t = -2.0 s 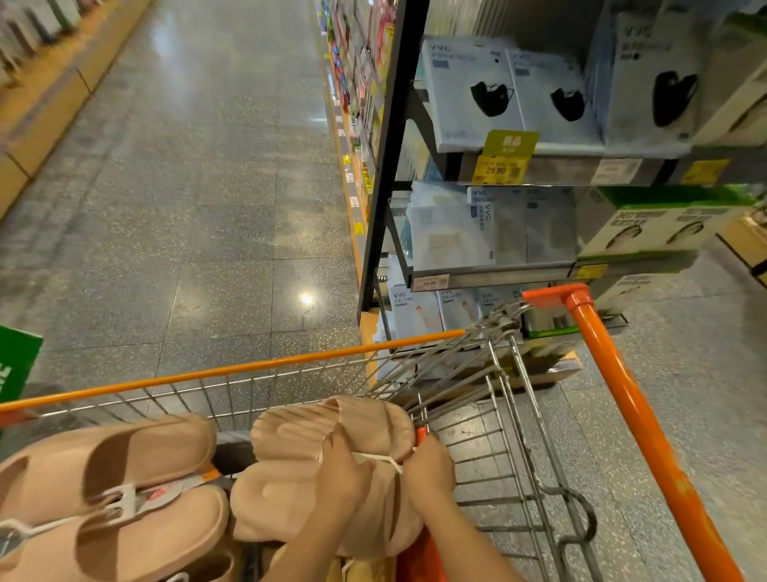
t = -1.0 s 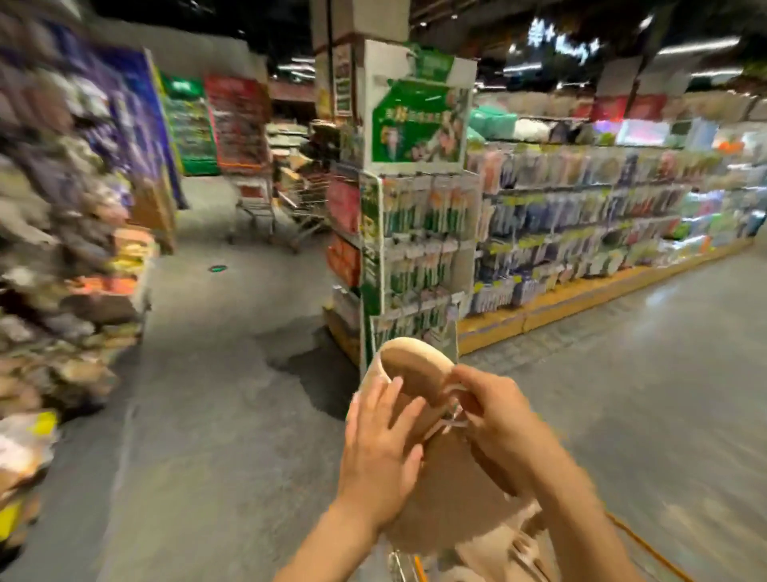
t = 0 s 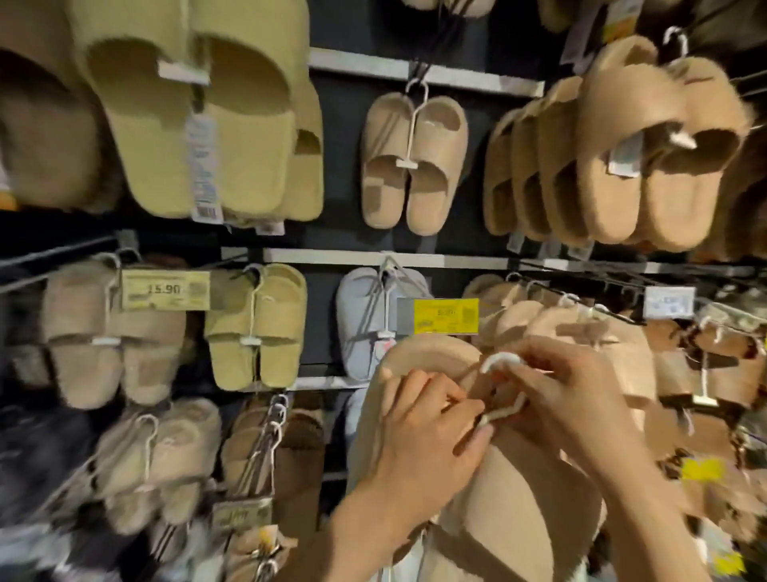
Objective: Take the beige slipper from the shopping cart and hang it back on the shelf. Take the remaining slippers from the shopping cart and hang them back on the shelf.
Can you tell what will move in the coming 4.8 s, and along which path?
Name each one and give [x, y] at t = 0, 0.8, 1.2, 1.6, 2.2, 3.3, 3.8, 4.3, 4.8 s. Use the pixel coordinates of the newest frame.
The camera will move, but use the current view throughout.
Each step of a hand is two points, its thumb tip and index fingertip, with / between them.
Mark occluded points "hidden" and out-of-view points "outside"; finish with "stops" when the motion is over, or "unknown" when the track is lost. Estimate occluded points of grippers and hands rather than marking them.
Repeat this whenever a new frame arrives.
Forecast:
beige slipper pair on white hanger: [477, 474] [497, 418] [507, 303] [456, 213] [446, 159] [422, 166] [434, 153] stops
left hand: [488, 420]/[479, 415] [522, 350]/[510, 365] [583, 155]/[536, 197] [511, 73]/[491, 93] [471, 68]/[458, 80] [427, 93]/[416, 110] [403, 112]/[395, 128] unknown
right hand: [495, 363]/[488, 373] [510, 286]/[504, 297] [533, 83]/[527, 102] [498, 25]/[488, 32] [471, 40]/[468, 45] [439, 81]/[440, 79] [409, 89]/[406, 84] unknown

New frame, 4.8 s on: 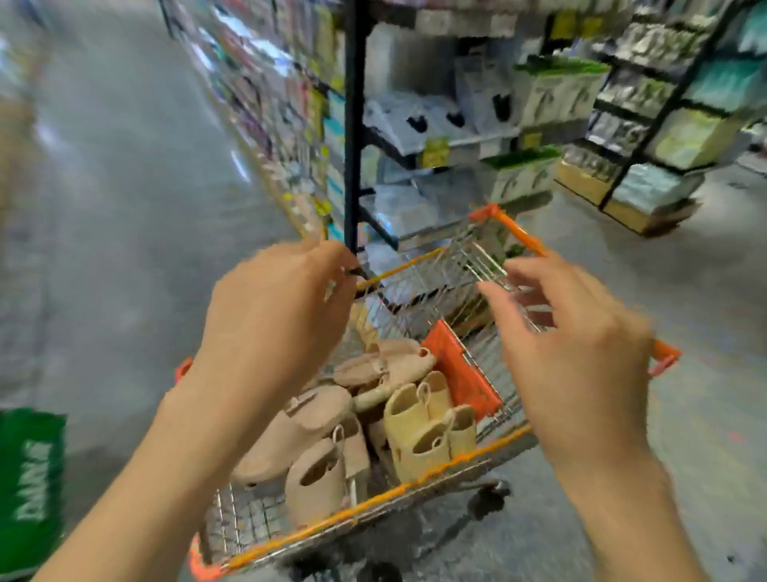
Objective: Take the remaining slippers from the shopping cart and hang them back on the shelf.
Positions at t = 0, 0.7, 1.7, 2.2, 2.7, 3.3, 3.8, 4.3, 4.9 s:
pinkish-beige slipper pair on white hanger: [294, 430] [294, 430] [296, 435] [278, 368] [436, 286] outside hidden hidden hidden
left hand: [346, 278]/[350, 274] [232, 416]/[227, 390] [225, 428]/[223, 431] [245, 317]/[244, 332] [518, 153]/[526, 154] unknown
right hand: [488, 284]/[503, 271] [309, 377]/[310, 363] [262, 414]/[270, 403] [288, 346]/[287, 339] [484, 297]/[488, 277] unknown

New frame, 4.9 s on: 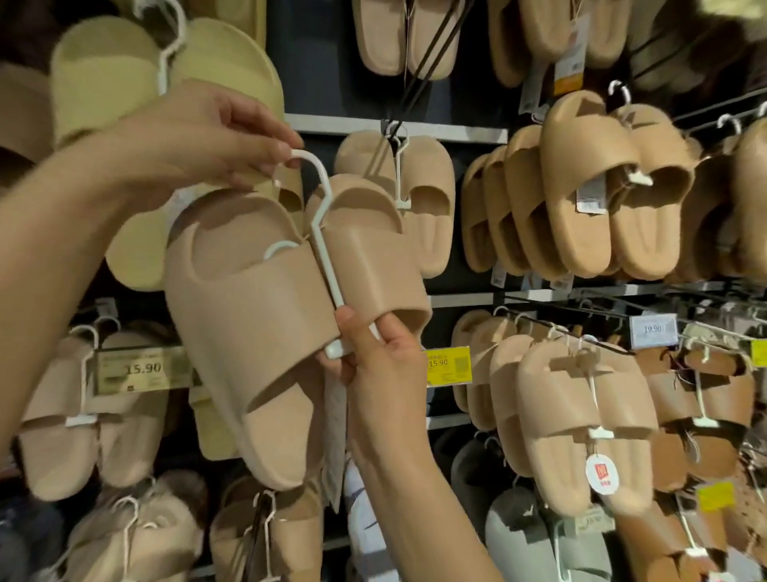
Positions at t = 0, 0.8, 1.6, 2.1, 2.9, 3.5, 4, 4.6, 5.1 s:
pinkish-beige slipper pair on white hanger: [294, 318] [446, 198] [407, 200] [413, 202] hidden hidden hidden hidden hidden
left hand: [293, 155]/[307, 147] [445, 160]/[413, 112] [396, 188]/[356, 149] [390, 178]/[372, 154] unknown
right hand: [337, 312]/[330, 302] [468, 176]/[465, 172] [414, 183]/[414, 184] [422, 174]/[434, 179] unknown

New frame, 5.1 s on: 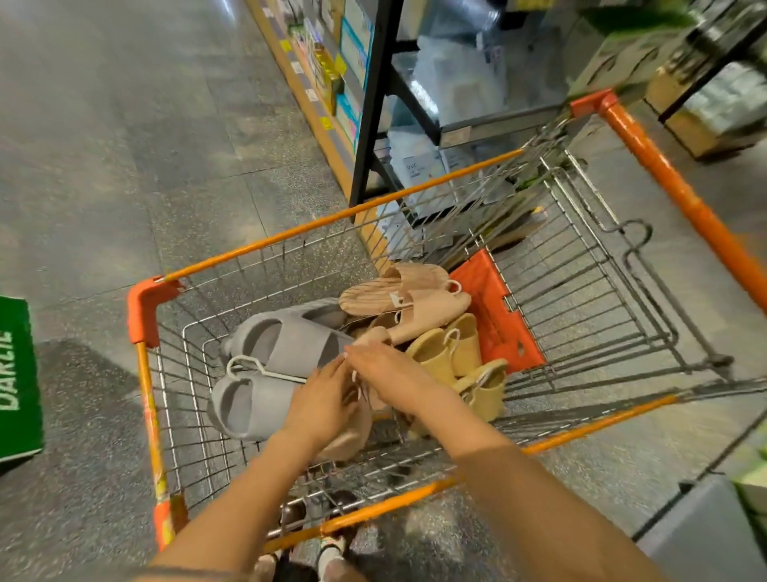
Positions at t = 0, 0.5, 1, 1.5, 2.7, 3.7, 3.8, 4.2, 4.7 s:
beige slipper pair with orange tag: [357, 402] [610, 416] hidden hidden hidden hidden hidden hidden hidden
left hand: [359, 394]/[354, 350] [626, 304]/[601, 273] unknown
right hand: [374, 371]/[343, 350] [638, 305]/[607, 273] unknown

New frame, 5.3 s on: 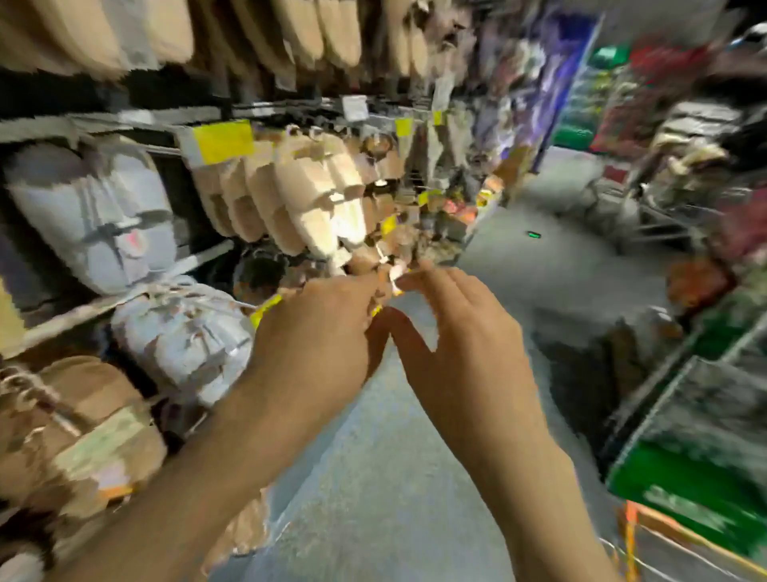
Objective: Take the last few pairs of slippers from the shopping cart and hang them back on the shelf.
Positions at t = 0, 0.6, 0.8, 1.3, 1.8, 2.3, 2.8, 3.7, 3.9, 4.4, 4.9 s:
beige slipper pair with ribbed soles: hidden outside outside outside outside outside outside outside [678, 355] [425, 174] [328, 111]
left hand: [388, 308]/[390, 287] outside outside outside outside outside outside outside [637, 318]/[650, 314] [423, 176]/[421, 176] [310, 40]/[304, 66]
right hand: [386, 305]/[397, 294] outside outside outside outside outside outside outside [689, 295]/[685, 279] [441, 163]/[445, 113] outside

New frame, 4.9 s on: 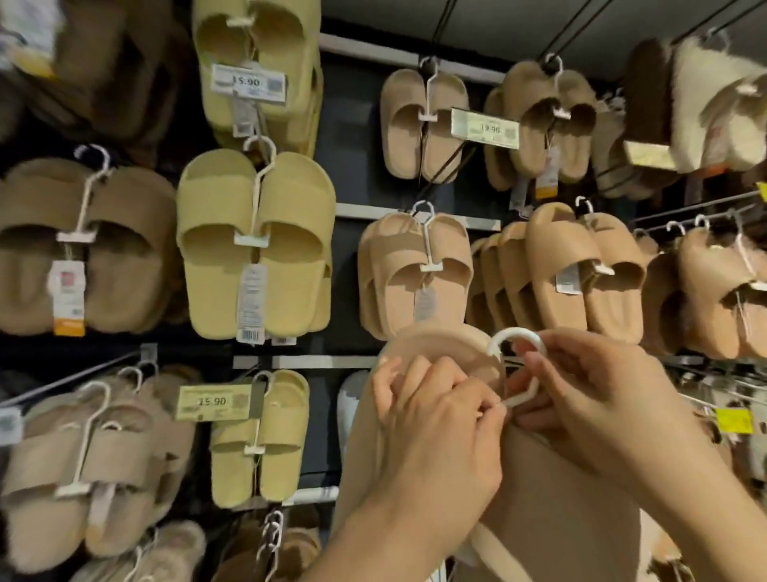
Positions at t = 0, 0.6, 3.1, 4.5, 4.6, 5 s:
beige slipper pair with ribbed soles: [503, 480] [444, 290] hidden hidden hidden hidden
left hand: [499, 407]/[496, 421] [455, 223]/[447, 190] outside unknown
right hand: [517, 352]/[508, 364] [484, 180]/[471, 187] unknown

